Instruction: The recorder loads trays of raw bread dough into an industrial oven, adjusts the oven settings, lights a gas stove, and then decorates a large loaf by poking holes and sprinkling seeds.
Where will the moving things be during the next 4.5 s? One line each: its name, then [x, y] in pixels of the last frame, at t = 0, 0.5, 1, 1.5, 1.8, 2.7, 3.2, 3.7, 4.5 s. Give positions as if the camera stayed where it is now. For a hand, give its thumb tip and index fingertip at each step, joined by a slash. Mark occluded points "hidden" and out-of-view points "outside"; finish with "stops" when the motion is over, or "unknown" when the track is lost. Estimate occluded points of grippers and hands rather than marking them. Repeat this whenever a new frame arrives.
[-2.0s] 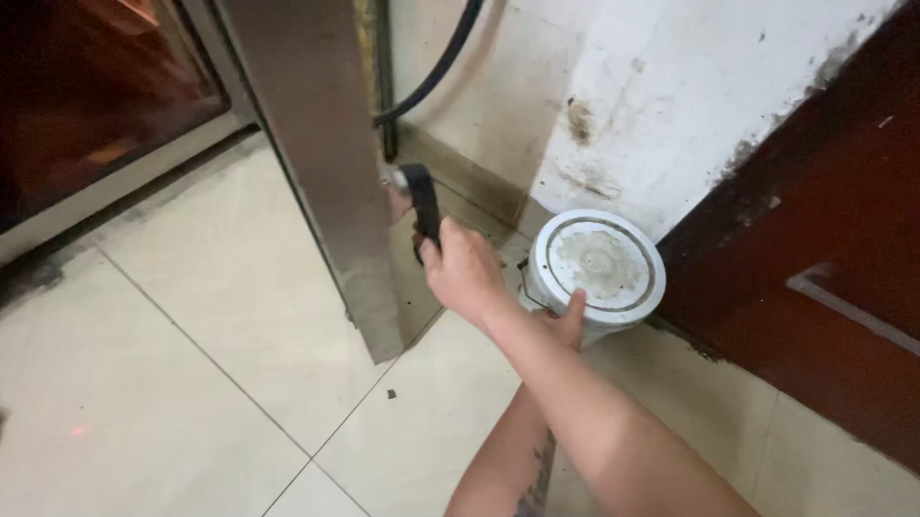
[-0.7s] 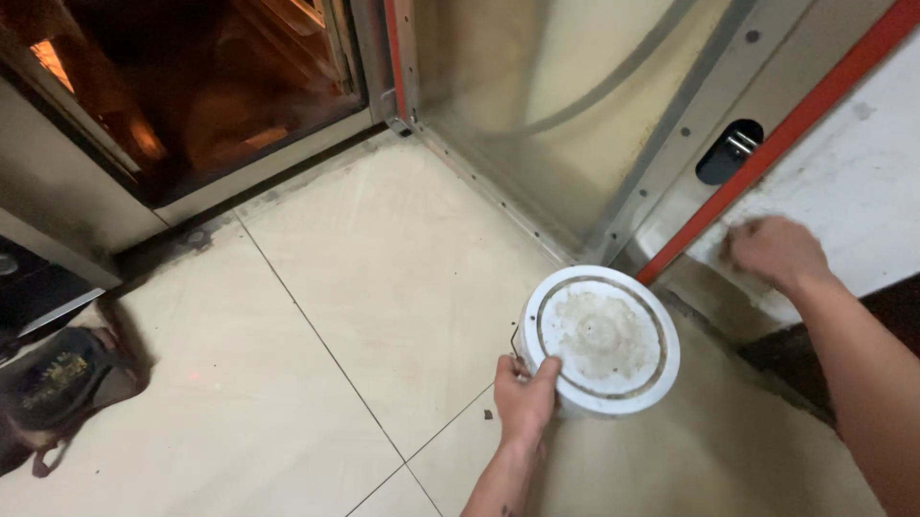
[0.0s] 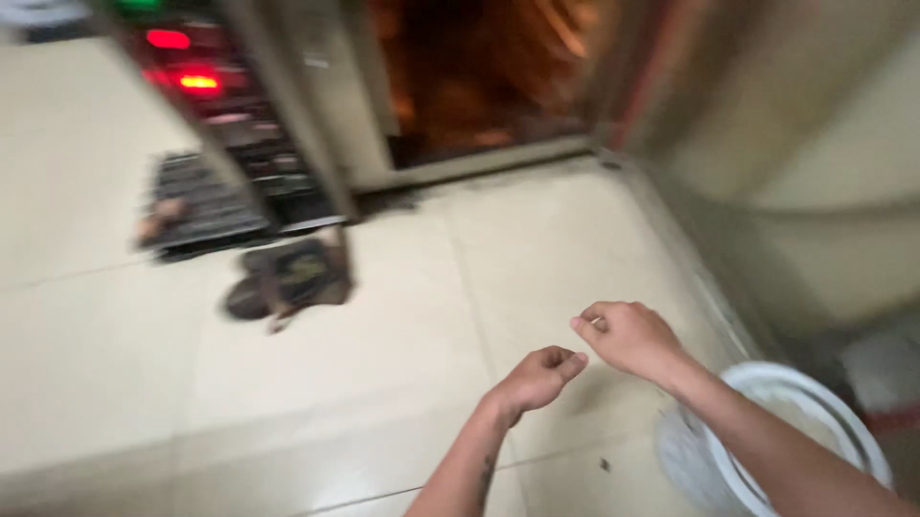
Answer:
perforated tray of dough loaves: hidden hidden hidden hidden hidden hidden hidden [221, 316] outside
left hand: [577, 357]/[573, 366] outside unknown
right hand: [581, 323]/[586, 327] [186, 325]/[209, 312] outside unknown

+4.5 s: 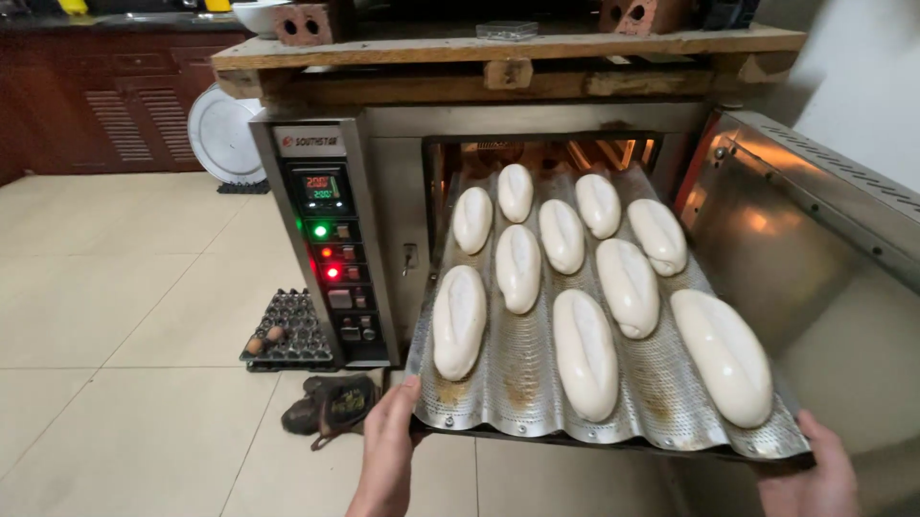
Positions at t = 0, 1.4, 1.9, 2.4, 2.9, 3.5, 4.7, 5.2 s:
perforated tray of dough loaves: [572, 294] [547, 174] [534, 163] [539, 154] stops
left hand: [409, 387]/[436, 385] [432, 258]/[418, 274] unknown
right hand: [808, 423]/[768, 396] [540, 227]/[529, 235] [526, 194]/[520, 187] [493, 213]/[484, 232] [144, 337]/[147, 365] outside [9, 447]/outside [424, 479]/[390, 479]

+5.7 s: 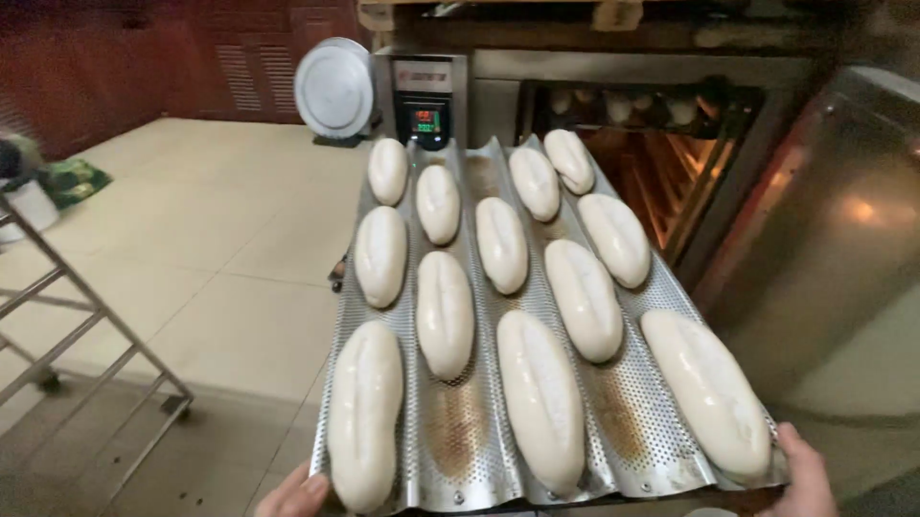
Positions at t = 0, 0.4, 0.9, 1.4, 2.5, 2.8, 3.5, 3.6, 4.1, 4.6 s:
perforated tray of dough loaves: [515, 309] [633, 276] [634, 222] [626, 182] [612, 158] [611, 150] stops
left hand: [319, 484]/[329, 457] [467, 359]/[487, 357] [495, 295]/[510, 303] [524, 230]/[529, 245] [512, 207]/[509, 224] [491, 219]/[500, 231] [389, 219]/[401, 222] [331, 223]/[346, 224] outside outside
right hand: [789, 433]/[772, 432] [872, 428]/[832, 418] [810, 335]/[782, 328] [697, 300]/[692, 302] [608, 191]/[600, 197] [601, 181]/[595, 183] [509, 221]/[512, 240] [471, 211]/[470, 230] [38, 85]/[66, 137] outside

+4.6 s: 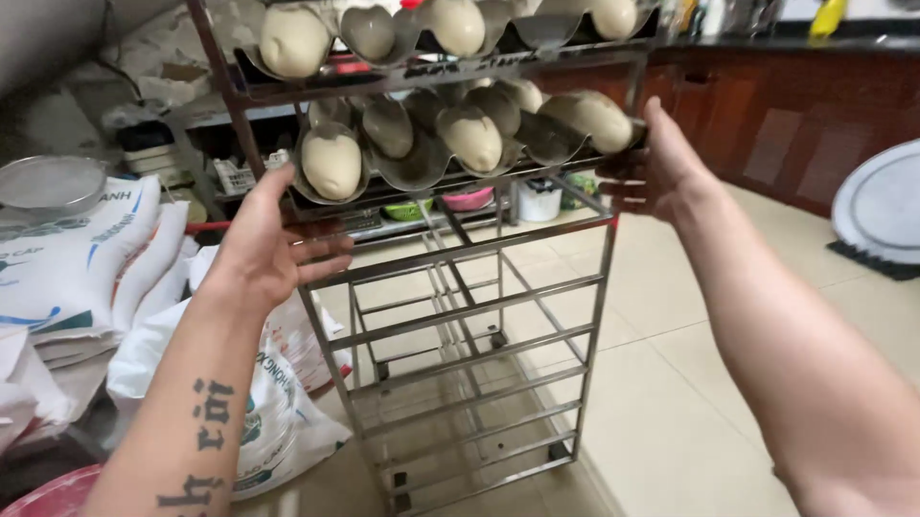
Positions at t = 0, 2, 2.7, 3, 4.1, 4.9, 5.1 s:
perforated tray of dough loaves: [463, 141] outside hidden hidden hidden hidden hidden
left hand: [286, 154]/[325, 200] outside outside outside outside outside outside

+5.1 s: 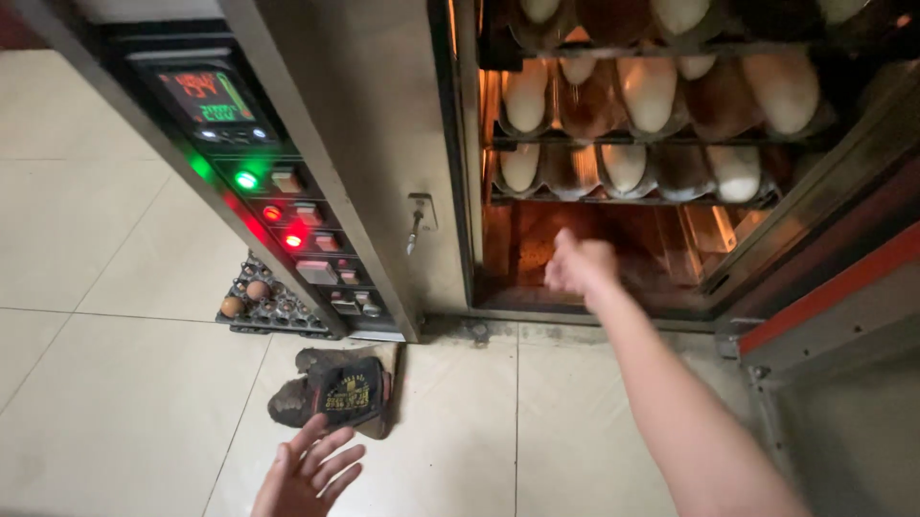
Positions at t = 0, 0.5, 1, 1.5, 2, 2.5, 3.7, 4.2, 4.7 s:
perforated tray of dough loaves: hidden hidden hidden hidden hidden hidden outside outside [660, 457]
left hand: [281, 446]/[323, 421] outside unknown
right hand: [565, 236]/[556, 264] outside/[35, 499] unknown

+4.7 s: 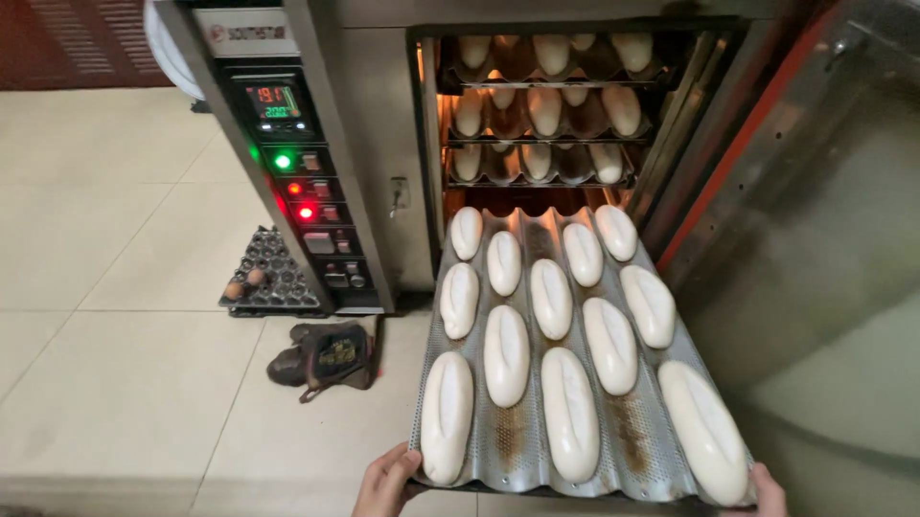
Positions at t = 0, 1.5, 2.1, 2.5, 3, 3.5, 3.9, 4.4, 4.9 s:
perforated tray of dough loaves: [561, 345] [535, 212] [539, 202] [533, 199] [533, 199] hidden hidden hidden hidden
left hand: [409, 456]/[429, 445] [387, 323]/[397, 327] [345, 383]/[370, 366] [318, 402]/[346, 383] outside unknown
right hand: [757, 466]/[746, 456] [525, 250]/[522, 252] [525, 224]/[522, 225] [478, 262]/[479, 276] [107, 201]/[113, 233] unknown

